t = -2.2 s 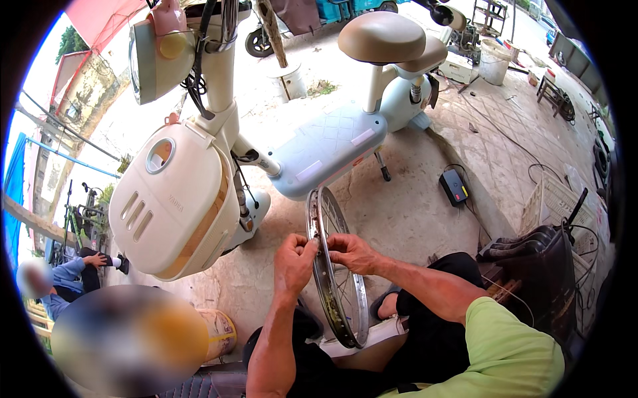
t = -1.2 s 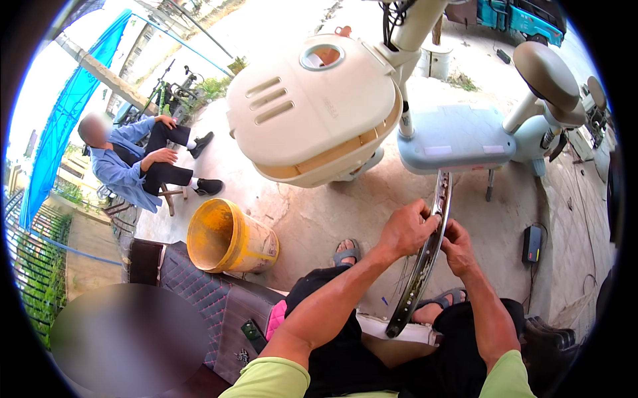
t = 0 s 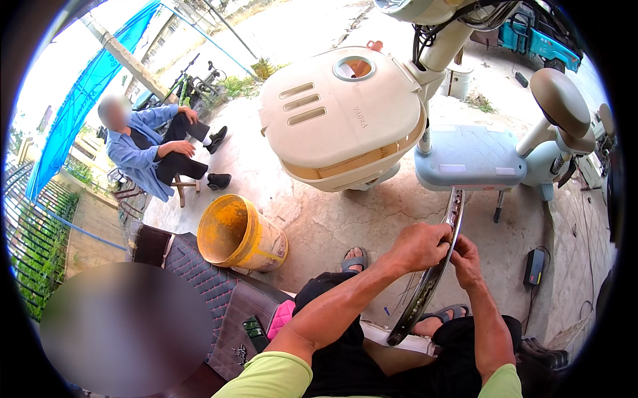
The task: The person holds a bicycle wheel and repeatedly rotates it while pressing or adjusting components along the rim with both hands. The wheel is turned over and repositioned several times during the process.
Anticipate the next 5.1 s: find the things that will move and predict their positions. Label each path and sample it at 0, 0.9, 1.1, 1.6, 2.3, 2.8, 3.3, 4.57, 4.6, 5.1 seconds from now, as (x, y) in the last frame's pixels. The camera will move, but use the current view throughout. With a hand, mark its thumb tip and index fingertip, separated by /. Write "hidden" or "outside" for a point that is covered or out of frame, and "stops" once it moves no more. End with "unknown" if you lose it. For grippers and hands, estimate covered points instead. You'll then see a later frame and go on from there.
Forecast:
spoked metal bicycle wheel: (430, 269) (431, 269) (432, 269) (432, 269) (433, 268) (435, 269) (436, 267) (446, 260) stops
left hand: (446, 244)/(447, 240) (447, 244)/(448, 240) (447, 244)/(448, 239) (448, 244)/(447, 239) (443, 214)/(442, 221) (449, 228)/(440, 227) (446, 227)/(440, 227) (449, 243)/(449, 235) (450, 243)/(450, 235) (454, 244)/(453, 239)
right hand: (447, 249)/(443, 237) (446, 248)/(444, 238) (447, 248)/(444, 237) (448, 247)/(445, 237) (447, 248)/(445, 240) (453, 235)/(454, 229) (448, 230)/(448, 229) (442, 250)/(445, 238) (441, 250)/(445, 238) (438, 249)/(439, 242)

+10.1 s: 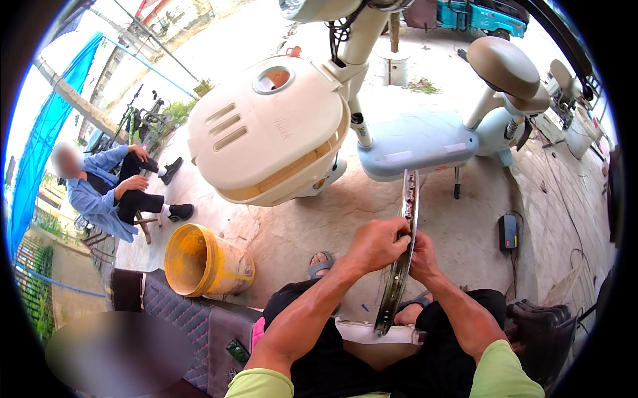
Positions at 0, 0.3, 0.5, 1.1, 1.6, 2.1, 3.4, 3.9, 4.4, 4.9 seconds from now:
left hand: (405, 237)/(404, 231) (405, 237)/(404, 232) (404, 239)/(402, 233) (400, 239)/(399, 235) (400, 238)/(400, 232) (400, 239)/(399, 234) (400, 237)/(398, 233) (401, 242)/(400, 233) (381, 203)/(381, 205) (402, 223)/(391, 231)
right hand: (392, 244)/(391, 237) (391, 245)/(391, 237) (388, 244)/(389, 237) (387, 245)/(386, 237) (388, 244)/(388, 238) (387, 245)/(387, 237) (388, 244)/(387, 237) (387, 245)/(387, 238) (389, 247)/(390, 242) (415, 227)/(416, 222)

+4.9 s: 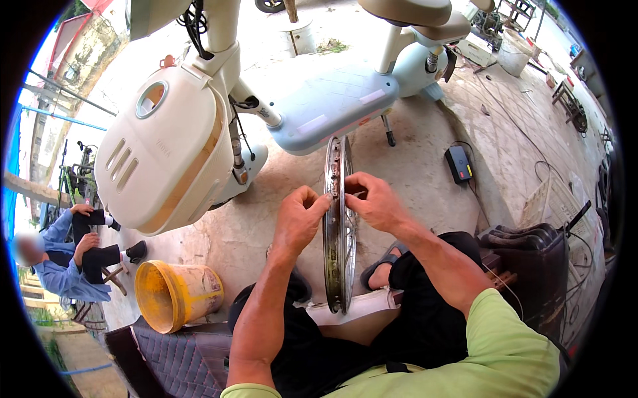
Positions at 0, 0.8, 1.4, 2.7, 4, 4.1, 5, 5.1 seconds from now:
right hand: (342, 195)/(343, 189) (327, 199)/(324, 192) (328, 201)/(324, 196) stops

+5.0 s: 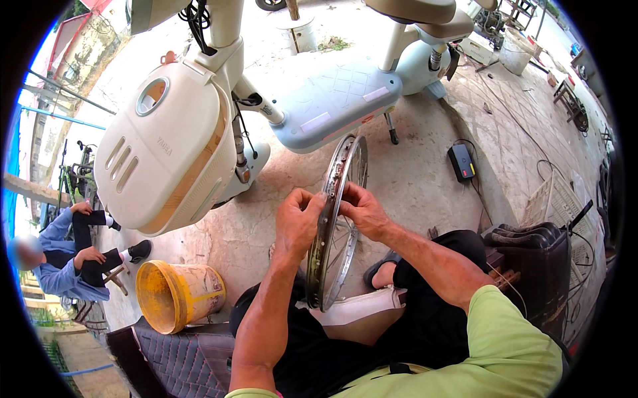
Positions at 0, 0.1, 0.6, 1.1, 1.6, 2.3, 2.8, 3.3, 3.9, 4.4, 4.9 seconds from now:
spoked metal bicycle wheel: (336, 223) (336, 223) (336, 223) (336, 224) (333, 228) (331, 236) stops
left hand: (321, 193)/(318, 206) (321, 193)/(319, 206) (321, 193)/(318, 206) (321, 194)/(318, 207) (307, 189)/(310, 195) (332, 208)/(333, 203) (333, 214)/(335, 206) (331, 215)/(334, 208) (331, 219)/(334, 212) stops
right hand: (335, 199)/(326, 195) (335, 201)/(326, 196) (336, 199)/(326, 195) (336, 199)/(328, 196) (336, 202)/(326, 199) (342, 206)/(331, 201) (346, 208)/(334, 202) (343, 211)/(333, 210) (344, 213)/(333, 213) stops

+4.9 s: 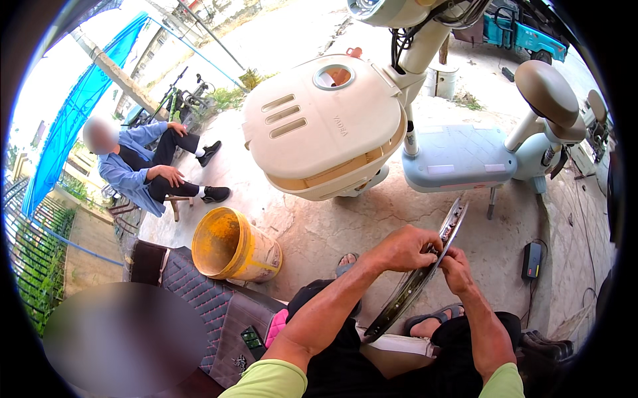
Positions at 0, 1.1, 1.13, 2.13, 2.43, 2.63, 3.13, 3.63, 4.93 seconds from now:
spoked metal bicycle wheel: (420, 272) (421, 269) (420, 269) (424, 279) (429, 282) (426, 278) (424, 279) (418, 280) (415, 278)
left hand: (432, 257)/(436, 251) (431, 257)/(436, 251) (431, 257)/(436, 251) (423, 256)/(422, 253) (430, 256)/(431, 250) (428, 260)/(433, 251) (446, 259)/(449, 254) (451, 244)/(451, 243) (440, 242)/(432, 244)
right hand: (437, 259)/(429, 253) (436, 259)/(428, 255) (436, 259)/(428, 255) (420, 259)/(413, 250) (426, 261)/(421, 252) (426, 262)/(420, 257) (440, 264)/(436, 259) (426, 268)/(428, 261) (447, 246)/(449, 239)

